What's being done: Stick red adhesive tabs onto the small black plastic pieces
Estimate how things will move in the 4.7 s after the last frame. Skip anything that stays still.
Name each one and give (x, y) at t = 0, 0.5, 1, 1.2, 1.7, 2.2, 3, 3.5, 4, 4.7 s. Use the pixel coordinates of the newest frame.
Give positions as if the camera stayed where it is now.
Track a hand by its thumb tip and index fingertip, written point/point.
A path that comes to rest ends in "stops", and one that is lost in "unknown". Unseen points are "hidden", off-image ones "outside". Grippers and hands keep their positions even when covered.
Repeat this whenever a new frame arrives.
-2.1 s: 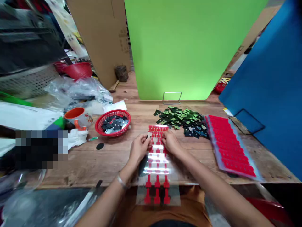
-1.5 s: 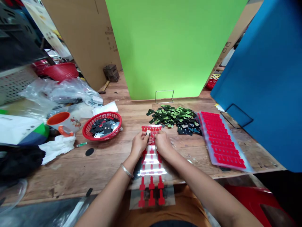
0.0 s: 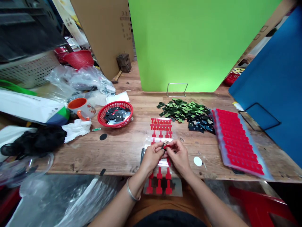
small black plastic piece: (164, 146) (164, 146) (164, 145) (164, 146) (165, 144) (168, 146) (167, 144) (166, 148) (127, 115) hidden
red adhesive tab: (168, 146) (168, 146) (168, 146) (167, 146) (167, 146) (169, 145) (168, 143) (167, 146) (127, 116) hidden
left hand: (168, 151)/(168, 144) (168, 150)/(168, 143) (169, 150)/(168, 143) (169, 150)/(169, 143) (168, 148)/(168, 144) (171, 148)/(170, 143) (171, 146)/(170, 142) (167, 150)/(167, 149) (131, 118)/(128, 110) (155, 141)/(155, 135)
right hand: (168, 148)/(169, 146) (168, 148)/(169, 146) (168, 148)/(169, 146) (168, 148)/(169, 146) (169, 147)/(169, 146) (173, 143)/(172, 144) (173, 140)/(180, 132) (169, 145)/(168, 151) (183, 143)/(178, 142) (196, 130)/(192, 128)

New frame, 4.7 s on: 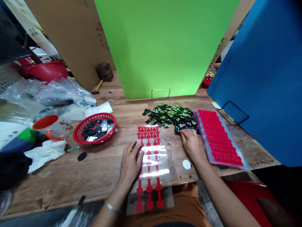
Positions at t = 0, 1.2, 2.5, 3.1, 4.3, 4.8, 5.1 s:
small black plastic piece: (178, 132) (176, 134) (174, 135) (175, 134) (157, 157) (144, 141) (148, 136)
left hand: (142, 152)/(142, 145) (142, 152)/(142, 146) (142, 152)/(142, 145) (142, 152)/(142, 145) (154, 158)/(155, 159) (146, 144)/(146, 145) (150, 137)/(149, 139)
right hand: (182, 134)/(179, 132) (180, 135)/(178, 134) (180, 137)/(177, 137) (181, 135)/(178, 135) (161, 152)/(162, 154) (160, 139)/(158, 140) (161, 139)/(158, 140)

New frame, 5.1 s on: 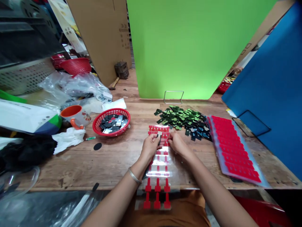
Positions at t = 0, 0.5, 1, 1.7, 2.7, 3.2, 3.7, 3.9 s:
small black plastic piece: (159, 136) (160, 138) (159, 136) (165, 155) stops
red adhesive tab: (168, 134) (168, 136) (170, 140) (171, 154) (171, 155) (171, 155) (170, 154) (168, 154)
left hand: (161, 137)/(161, 138) (162, 138)/(162, 138) (162, 137)/(161, 138) (170, 161)/(170, 153) (172, 162)/(173, 153) (173, 160)/(172, 152) (171, 159)/(172, 151) (170, 156)/(170, 151)
right hand: (171, 140)/(169, 141) (170, 141)/(168, 142) (174, 139)/(173, 140) (170, 155)/(174, 153) (170, 156)/(173, 154) (170, 156)/(173, 154) stops

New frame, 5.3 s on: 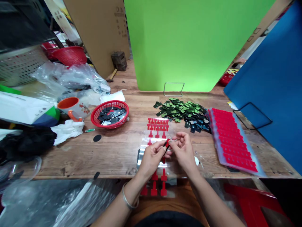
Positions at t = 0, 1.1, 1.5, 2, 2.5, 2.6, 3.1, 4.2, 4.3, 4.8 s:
small black plastic piece: (167, 144) (122, 117) hidden hidden hidden hidden hidden hidden hidden hidden
red adhesive tab: (168, 143) (123, 117) hidden hidden hidden hidden hidden hidden hidden hidden
small black plastic piece: hidden hidden hidden (198, 126) (177, 132) (170, 140) (155, 145) (143, 116) stops
left hand: (169, 147)/(171, 140) (134, 123)/(133, 116) (160, 143)/(160, 139) (159, 146)/(160, 145) (159, 142)/(163, 145) (161, 143)/(167, 147) (157, 149)/(158, 150) (145, 116)/(144, 116) stops
right hand: (170, 140)/(176, 135) (192, 123)/(193, 121) (198, 121)/(195, 121) (199, 126)/(197, 128) (186, 127)/(183, 129) (178, 132)/(175, 135) (157, 143)/(157, 146) (149, 125)/(148, 126) stops

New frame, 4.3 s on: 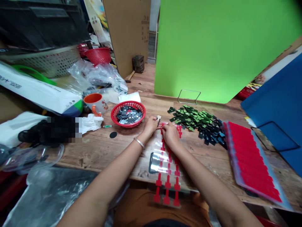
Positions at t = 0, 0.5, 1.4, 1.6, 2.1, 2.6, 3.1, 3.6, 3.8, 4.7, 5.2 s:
small black plastic piece: (159, 119) (158, 120) (160, 120) (159, 120) (170, 144) (172, 149) (173, 149) (173, 148) (173, 147) (175, 150) (168, 147)
red adhesive tab: (160, 127) (160, 128) (164, 127) (170, 128) (179, 147) (176, 150) (175, 150) (174, 148) (173, 147) (175, 147) (168, 146)
left hand: (160, 119)/(159, 120) (160, 119)/(159, 120) (161, 119)/(159, 119) (162, 118)/(160, 119) (172, 148)/(170, 141) (177, 155)/(175, 148) (177, 156)/(176, 148) (177, 154)/(176, 147) (177, 152)/(174, 148) (178, 154)/(176, 150) (169, 149)/(167, 144)
right hand: (163, 129)/(162, 130) (164, 129)/(162, 130) (166, 129)/(165, 130) (173, 129)/(173, 130) (179, 149)/(183, 147) (176, 152)/(179, 150) (176, 152)/(178, 150) (176, 152)/(178, 150) (178, 152)/(177, 150) (179, 149)/(183, 144) (179, 145)/(174, 152)

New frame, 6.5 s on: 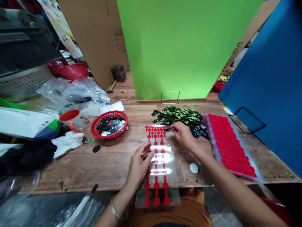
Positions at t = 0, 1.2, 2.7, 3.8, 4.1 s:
small black plastic piece: (168, 127) (144, 129) (156, 151) stops
red adhesive tab: (152, 134) (150, 131) (159, 153) stops
left hand: (154, 153)/(152, 143) (147, 130)/(146, 131) (160, 159)/(161, 150) stops
right hand: (174, 132)/(168, 130) (153, 132)/(152, 134) (158, 154)/(160, 152) (162, 153)/(161, 153) (162, 151)/(161, 152)

